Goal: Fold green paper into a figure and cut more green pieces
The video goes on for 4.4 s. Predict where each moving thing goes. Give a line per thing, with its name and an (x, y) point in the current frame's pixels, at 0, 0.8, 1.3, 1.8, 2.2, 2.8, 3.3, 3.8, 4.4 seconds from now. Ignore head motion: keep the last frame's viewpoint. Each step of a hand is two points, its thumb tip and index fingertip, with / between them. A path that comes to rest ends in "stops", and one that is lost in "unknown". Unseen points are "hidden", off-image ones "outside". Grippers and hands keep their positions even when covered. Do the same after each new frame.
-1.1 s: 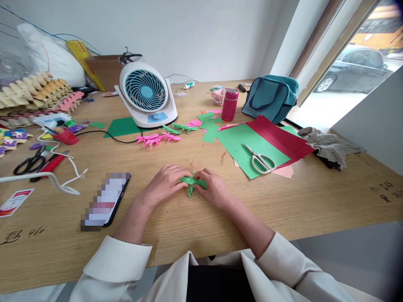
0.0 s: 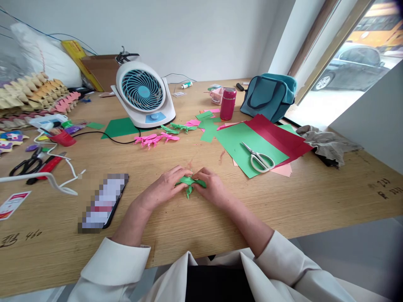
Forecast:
folded green paper figure: (191, 182) (190, 183) (191, 183) (192, 184) (190, 184) (192, 155) (188, 133) (192, 132) (197, 127)
left hand: (187, 183)/(194, 177) (188, 183)/(195, 179) (188, 185)/(195, 180) (188, 184)/(192, 171) (174, 168)/(177, 160) (155, 161)/(156, 153) (162, 167)/(165, 160) (167, 169)/(171, 163) (170, 172)/(175, 165)
right hand: (194, 186)/(189, 181) (193, 186)/(192, 183) (193, 188)/(192, 184) (195, 192)/(195, 183) (195, 191)/(196, 184) (195, 161)/(195, 155) (188, 138)/(190, 133) (194, 137)/(197, 133) (196, 132)/(201, 130)

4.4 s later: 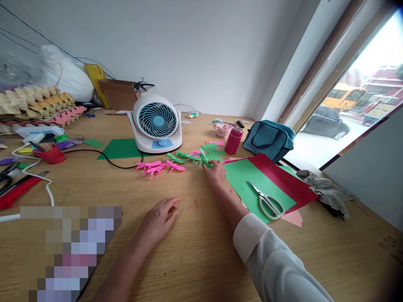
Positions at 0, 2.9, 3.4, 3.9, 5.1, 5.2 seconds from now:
white-handled scissors: (265, 200) (265, 200) (265, 200) (265, 200) (271, 197) (272, 197)
left hand: (176, 211)/(181, 202) (184, 216)/(187, 212) (183, 216)/(185, 211) (186, 217)/(188, 211) (237, 171)/(218, 165) (238, 170)/(221, 162)

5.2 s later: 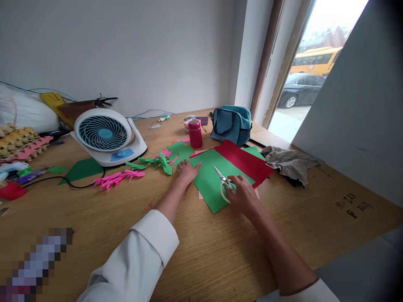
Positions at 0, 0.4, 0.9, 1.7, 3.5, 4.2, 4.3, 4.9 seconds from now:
white-handled scissors: (225, 183) (244, 175) (244, 175) (248, 172) (240, 183) stops
large light green paper sheet: (215, 174) (215, 174) (211, 173) (204, 178) (126, 231) (142, 229) (146, 229) (151, 228)
left hand: (198, 163)/(184, 159) (217, 200)/(216, 182) (219, 203)/(220, 202) (199, 199)/(196, 204) (101, 234)/(108, 233) (120, 217)/(128, 225) (132, 207)/(134, 204) (149, 211)/(142, 201)
right hand: (228, 187)/(226, 179) (245, 178)/(245, 172) (246, 178)/(246, 173) (247, 175)/(249, 170) (154, 231)/(159, 221) (165, 219)/(172, 221) (166, 219)/(173, 221) (170, 212)/(172, 211)

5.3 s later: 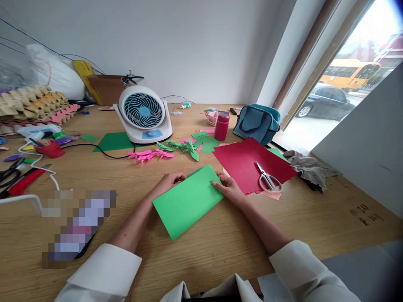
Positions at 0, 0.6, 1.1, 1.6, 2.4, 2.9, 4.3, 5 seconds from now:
large light green paper sheet: (188, 200) (192, 204) (197, 214) (199, 215) stops
left hand: (187, 183)/(188, 184) (192, 185)/(189, 191) (195, 193)/(190, 199) (196, 194)/(193, 197) (199, 192)/(197, 196) (199, 192)/(196, 195) (197, 190)/(194, 193) (198, 190)/(198, 187)
right hand: (213, 183)/(213, 187) (213, 182)/(218, 186) (214, 182)/(215, 185) (212, 183)/(222, 189) stops

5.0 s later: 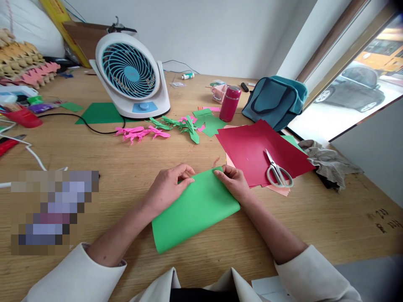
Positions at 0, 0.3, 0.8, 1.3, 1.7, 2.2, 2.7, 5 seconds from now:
large light green paper sheet: (195, 208) (201, 189) (201, 179) (201, 180) (197, 186) (195, 193) (194, 193) (197, 195)
left hand: (194, 180)/(194, 176) (183, 175)/(183, 172) (176, 162)/(166, 166) (174, 161)/(165, 167) (173, 165)/(168, 171) (169, 174)/(170, 175) (167, 176)/(167, 175) (212, 196)/(208, 183)
right hand: (215, 171)/(221, 179) (225, 164)/(229, 173) (231, 160)/(233, 169) (229, 161)/(229, 168) (223, 165)/(227, 173) (219, 174)/(223, 179) (218, 175)/(220, 177) unknown

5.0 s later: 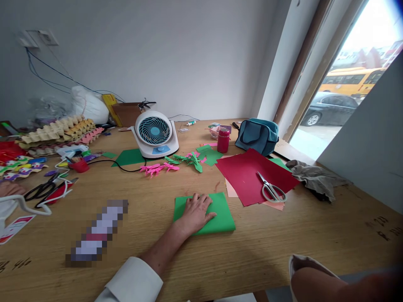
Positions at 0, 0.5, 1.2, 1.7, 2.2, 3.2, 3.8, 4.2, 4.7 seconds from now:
left hand: (216, 214)/(213, 204) (216, 215)/(213, 204) (216, 215)/(212, 204) (214, 216)/(212, 204) (209, 217)/(211, 201) (208, 220)/(210, 201) (209, 223)/(211, 200) unknown

